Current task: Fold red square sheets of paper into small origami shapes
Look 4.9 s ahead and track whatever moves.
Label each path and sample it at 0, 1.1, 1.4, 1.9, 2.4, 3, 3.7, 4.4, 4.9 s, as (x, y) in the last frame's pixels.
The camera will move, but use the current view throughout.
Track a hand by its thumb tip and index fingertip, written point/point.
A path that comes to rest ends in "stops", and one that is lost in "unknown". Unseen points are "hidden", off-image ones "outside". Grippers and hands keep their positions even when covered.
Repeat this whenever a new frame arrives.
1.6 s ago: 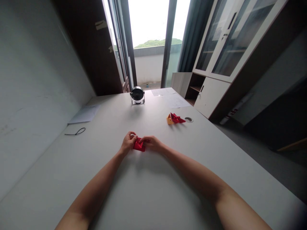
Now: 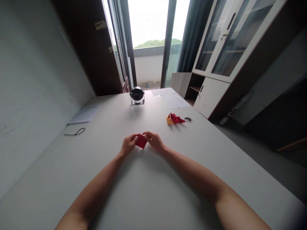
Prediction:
left hand: (139, 137)/(140, 136) (138, 137)/(139, 140) (139, 138)/(140, 141) (140, 138)/(141, 140) (138, 136)/(139, 139) (140, 138)/(141, 139) (137, 136)/(138, 139) (140, 138)/(141, 142) (139, 138)/(139, 144)
right hand: (144, 137)/(142, 136) (144, 139)/(143, 141) (143, 141)/(144, 143) (143, 143)/(144, 143) (144, 138)/(146, 142) stops

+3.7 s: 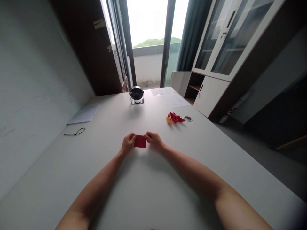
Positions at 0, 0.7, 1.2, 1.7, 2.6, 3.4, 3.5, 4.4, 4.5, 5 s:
red origami paper: (140, 141) (142, 143) (142, 143) (145, 143) (144, 136) (139, 132) (139, 132) (141, 131) (141, 132) (141, 135)
left hand: (137, 135)/(138, 138) (140, 138)/(141, 141) (139, 137)/(139, 143) (142, 140)/(142, 144) (140, 137)/(141, 138) (139, 136)/(140, 137) (139, 137)/(141, 138) (139, 137)/(140, 135) (139, 137)/(140, 136) (138, 136)/(137, 134)
right hand: (145, 136)/(147, 140) (144, 137)/(147, 140) (144, 137)/(146, 139) (145, 135)/(147, 141) (143, 139)/(144, 142) (145, 135)/(146, 139) (145, 134)/(146, 137) stops

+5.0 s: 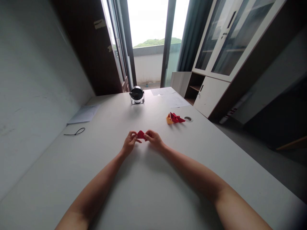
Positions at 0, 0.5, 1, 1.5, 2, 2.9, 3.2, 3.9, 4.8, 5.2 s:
red origami paper: (141, 135) (142, 138) (141, 142) (140, 141) (143, 139) stops
left hand: (138, 136)/(137, 134) (140, 139)/(143, 138) stops
right hand: (145, 135)/(146, 136) (144, 136)/(144, 138) (144, 139)/(144, 141) (143, 139)/(145, 143) (144, 137)/(145, 140) (144, 137)/(144, 141) (144, 137)/(144, 140) (144, 137)/(142, 138) (143, 139)/(142, 140) (145, 137)/(143, 137)

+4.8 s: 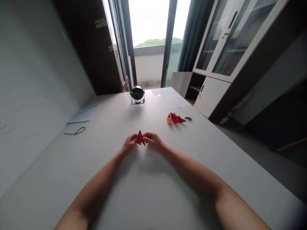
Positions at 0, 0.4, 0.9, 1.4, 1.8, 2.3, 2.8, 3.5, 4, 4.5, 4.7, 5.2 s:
left hand: (140, 137)/(141, 139) (140, 138)/(141, 139) (140, 137)/(142, 138) (140, 138)/(141, 137) (140, 138)/(140, 136) (140, 138)/(139, 138) (141, 138)/(139, 140) (133, 133)/(133, 134) (132, 133)/(132, 133) (135, 134)/(135, 135) (137, 135)/(136, 135) (140, 138)/(140, 141)

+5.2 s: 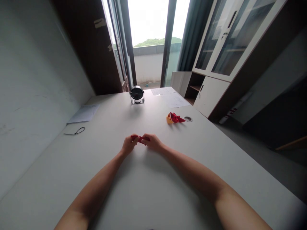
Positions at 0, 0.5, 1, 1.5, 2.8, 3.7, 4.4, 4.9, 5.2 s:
left hand: (140, 138)/(140, 141) (135, 134)/(134, 142) (137, 135)/(137, 139) (135, 134)/(136, 141) (131, 131)/(130, 138) (134, 134)/(134, 135) stops
right hand: (142, 141)/(143, 142) (142, 143)/(143, 144) (144, 141)/(144, 142) (143, 140)/(144, 141) (145, 139)/(146, 141) (147, 134)/(146, 134) stops

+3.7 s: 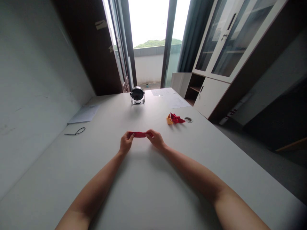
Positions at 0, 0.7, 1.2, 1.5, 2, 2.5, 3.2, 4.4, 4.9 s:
red origami paper: (138, 134) (138, 133) (138, 134) (139, 134) (143, 130) (167, 120) stops
left hand: (134, 134)/(135, 135) (132, 135)/(133, 133) (132, 135)/(134, 133) (133, 135)/(134, 133) (132, 134)/(133, 132) (133, 135)/(135, 135) (132, 135)/(133, 136) (140, 142)/(138, 132) (140, 144)/(138, 134)
right hand: (147, 135)/(146, 135) (148, 135)/(147, 135) (147, 135)/(146, 136) (147, 135)/(146, 136) (153, 132)/(152, 132) (168, 123)/(169, 123) (151, 134)/(151, 135) (145, 142)/(145, 131) unknown

